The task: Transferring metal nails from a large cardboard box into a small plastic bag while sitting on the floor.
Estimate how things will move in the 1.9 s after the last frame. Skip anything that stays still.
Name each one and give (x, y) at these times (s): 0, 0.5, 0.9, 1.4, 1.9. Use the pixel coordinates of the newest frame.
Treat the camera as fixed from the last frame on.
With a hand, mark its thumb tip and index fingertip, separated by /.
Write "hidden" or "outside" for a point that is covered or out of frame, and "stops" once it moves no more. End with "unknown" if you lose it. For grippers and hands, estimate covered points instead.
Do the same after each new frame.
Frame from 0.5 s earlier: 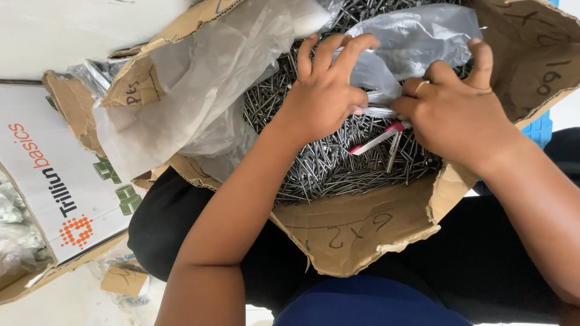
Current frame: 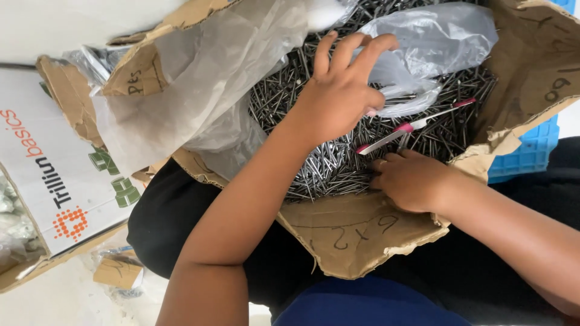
small bunch of metal nails: hidden hidden hidden (375, 185) (370, 171)
right hand: (387, 198)/(378, 186) (386, 207)/(386, 187) (384, 199)/(393, 187) (380, 200)/(389, 193) (377, 175)/(364, 171)

